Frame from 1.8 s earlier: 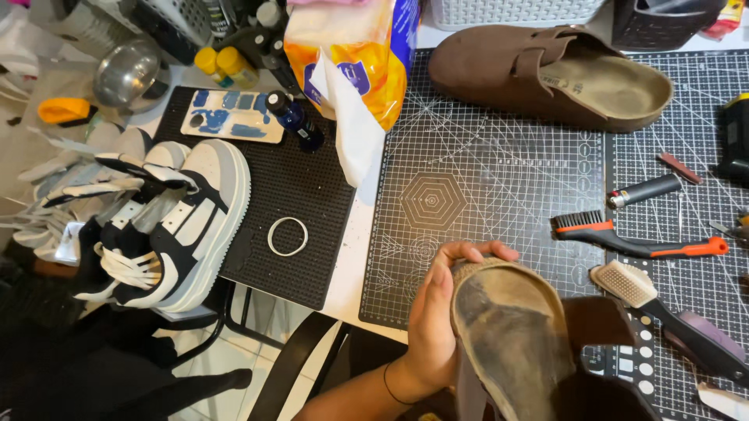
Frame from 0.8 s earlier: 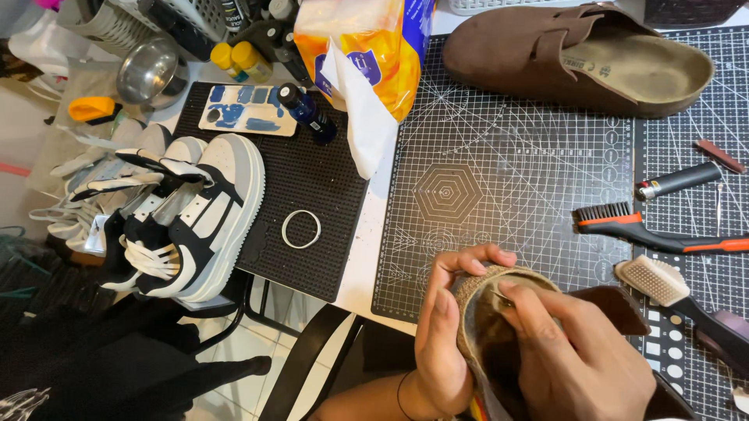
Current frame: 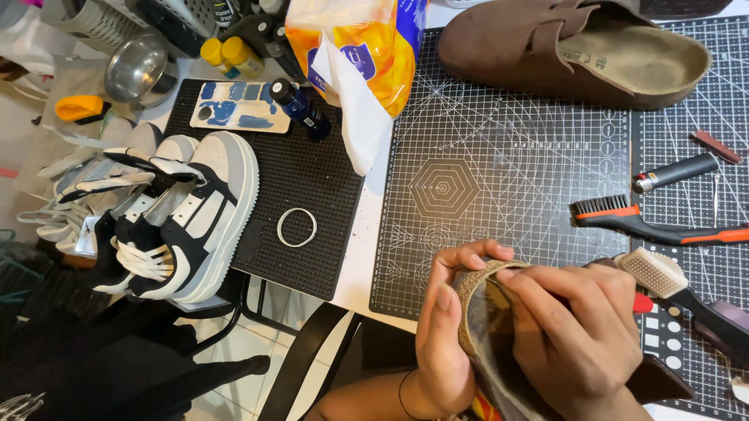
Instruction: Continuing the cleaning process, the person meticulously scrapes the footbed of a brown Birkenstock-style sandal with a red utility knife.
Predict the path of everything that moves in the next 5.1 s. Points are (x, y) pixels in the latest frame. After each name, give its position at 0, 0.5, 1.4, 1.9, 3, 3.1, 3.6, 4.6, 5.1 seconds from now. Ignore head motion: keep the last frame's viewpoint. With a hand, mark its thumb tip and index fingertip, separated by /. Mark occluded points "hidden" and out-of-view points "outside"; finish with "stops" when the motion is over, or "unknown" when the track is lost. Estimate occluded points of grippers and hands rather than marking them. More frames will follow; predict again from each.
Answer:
red utility knife: (640, 303) (645, 293) (642, 285) (637, 280) (639, 275) (641, 279) (628, 269) stops
right hand: (526, 280)/(505, 275) (538, 288)/(503, 294) (530, 282)/(501, 290) (525, 284)/(497, 289) (527, 283)/(498, 287) (530, 279)/(499, 280) (522, 273)/(493, 279) stops

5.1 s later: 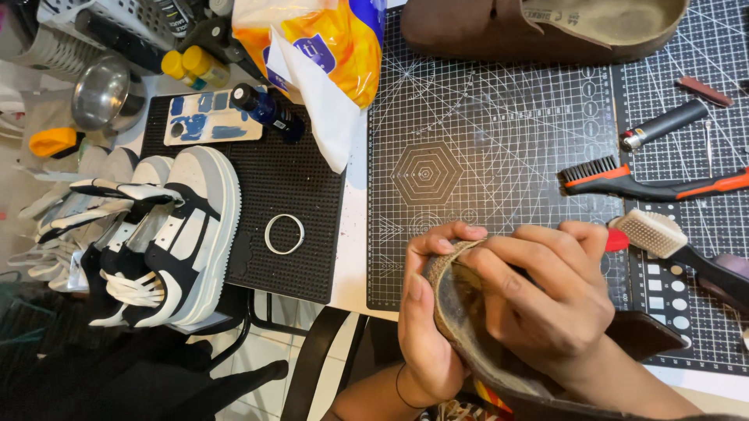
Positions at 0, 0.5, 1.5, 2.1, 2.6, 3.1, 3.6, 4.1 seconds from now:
red utility knife: (613, 241) (606, 238) (601, 240) (603, 241) (594, 247) (586, 243) (593, 238) (596, 239)
right hand: (499, 261)/(469, 269) (494, 264)/(466, 274) (493, 258)/(465, 267) (491, 264)/(461, 267) (491, 269)/(461, 269) (484, 277)/(456, 273) (480, 267)/(457, 265) (472, 273)/(457, 265)

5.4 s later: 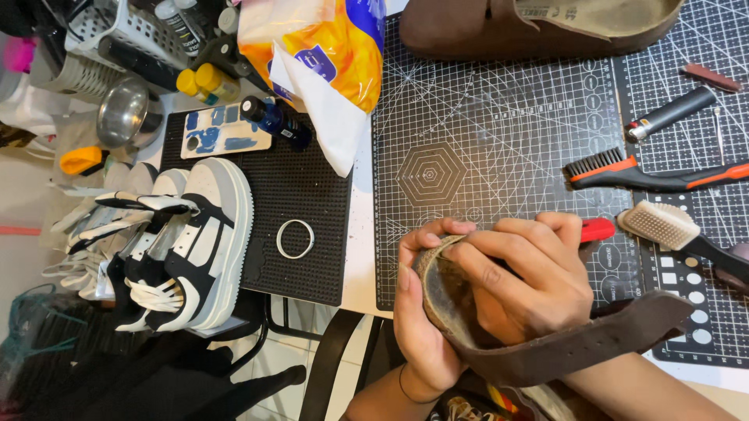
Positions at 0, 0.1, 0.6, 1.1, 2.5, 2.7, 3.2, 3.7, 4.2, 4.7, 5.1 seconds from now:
brown sandal with open strap: (506, 353) (506, 347) (511, 345) (506, 344) (505, 340) (507, 338) (508, 336) (509, 341) (510, 338) (510, 339) (505, 342)
red utility knife: (592, 230) (592, 224) (592, 220) (581, 218) (576, 218) (581, 216) (583, 220) (589, 224) stops
right hand: (473, 259)/(453, 259) (477, 264)/(457, 266) (478, 254)/(454, 254) (471, 260)/(452, 261) (461, 251)/(447, 258) (467, 247)/(446, 251) (465, 258)/(450, 267) (471, 253)/(449, 259) (457, 260)/(443, 259) stops

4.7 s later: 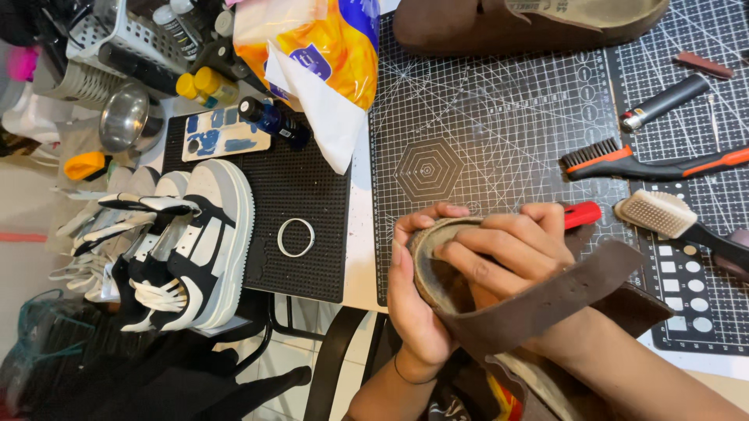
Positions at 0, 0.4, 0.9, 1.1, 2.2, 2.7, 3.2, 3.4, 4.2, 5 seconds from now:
brown sandal with open strap: (506, 327) (501, 331) (495, 327) (507, 338) (489, 347) (496, 347) (495, 348) (493, 348) (494, 343) (490, 342)
red utility knife: (577, 216) (580, 215) (576, 221) (580, 266) hidden (574, 306) (562, 295) (562, 299) (561, 290) (560, 304)
left hand: (400, 248)/(433, 232) (398, 253)/(430, 235) (397, 252)/(429, 235) (397, 256)/(427, 239) (387, 272)/(419, 253) (394, 272)/(423, 252) (393, 273)/(420, 253) (390, 272)/(419, 253) (394, 266)/(421, 248) (389, 263)/(417, 247)
right hand: (453, 252)/(445, 255) (454, 249)/(440, 252) (467, 250)/(443, 253) (447, 289)/(440, 269) (438, 266)/(428, 268) (455, 257)/(438, 263) (435, 285)/(428, 283) (427, 289)/(423, 281) (411, 272)/(419, 269) (428, 261)/(420, 265)

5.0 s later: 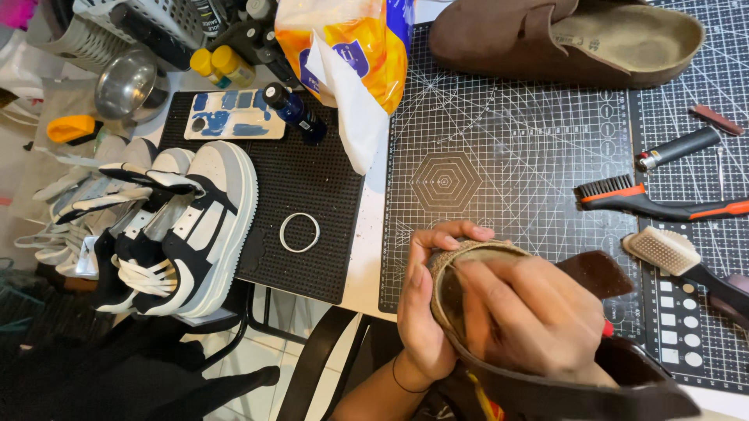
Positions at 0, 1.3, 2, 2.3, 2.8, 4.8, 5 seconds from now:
brown sandal with open strap: (524, 360) (525, 368) (519, 367) (518, 362) (518, 359) (495, 346) (498, 344)
red utility knife: (607, 329) (611, 321) (597, 311) (599, 308) (598, 304) (556, 250) (566, 242)
left hand: (423, 270)/(450, 257) (425, 278)/(450, 262) (418, 277)/(446, 264) (422, 269)/(448, 256) (419, 265)/(448, 253) (405, 254)/(435, 247) (406, 256)/(438, 249)
right hand: (470, 273)/(458, 275) (468, 307)/(458, 292) (462, 333)/(450, 299) (459, 318)/(452, 293) (461, 310)/(447, 286) (465, 295)/(447, 288) (459, 279)/(450, 278)

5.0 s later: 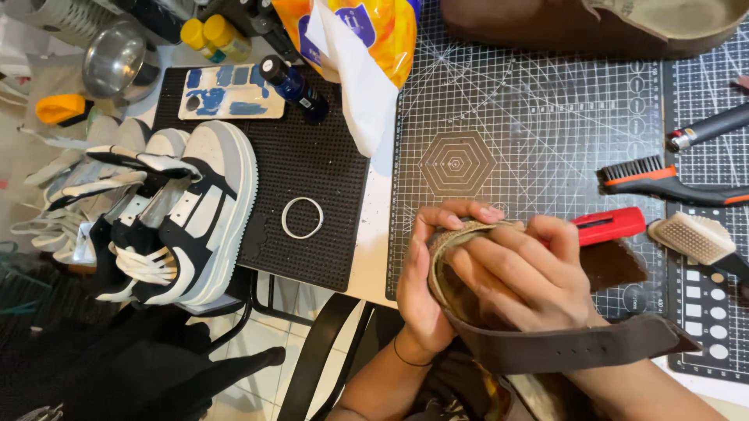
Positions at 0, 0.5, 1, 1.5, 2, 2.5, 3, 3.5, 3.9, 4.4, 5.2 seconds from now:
red utility knife: (597, 228) (584, 239) (595, 235) (590, 236) (598, 234) (609, 230) (598, 237) (601, 231) (598, 236) (596, 224) (598, 231)
right hand: (475, 267)/(466, 266) (470, 295)/(456, 281) (461, 282)/(457, 268) (465, 293)/(458, 274) (469, 279)/(460, 266) (471, 273)/(465, 259) (468, 285)/(462, 269) (468, 267)/(463, 259) (469, 281)/(461, 269) (468, 265)/(456, 255) (466, 281)/(453, 263)

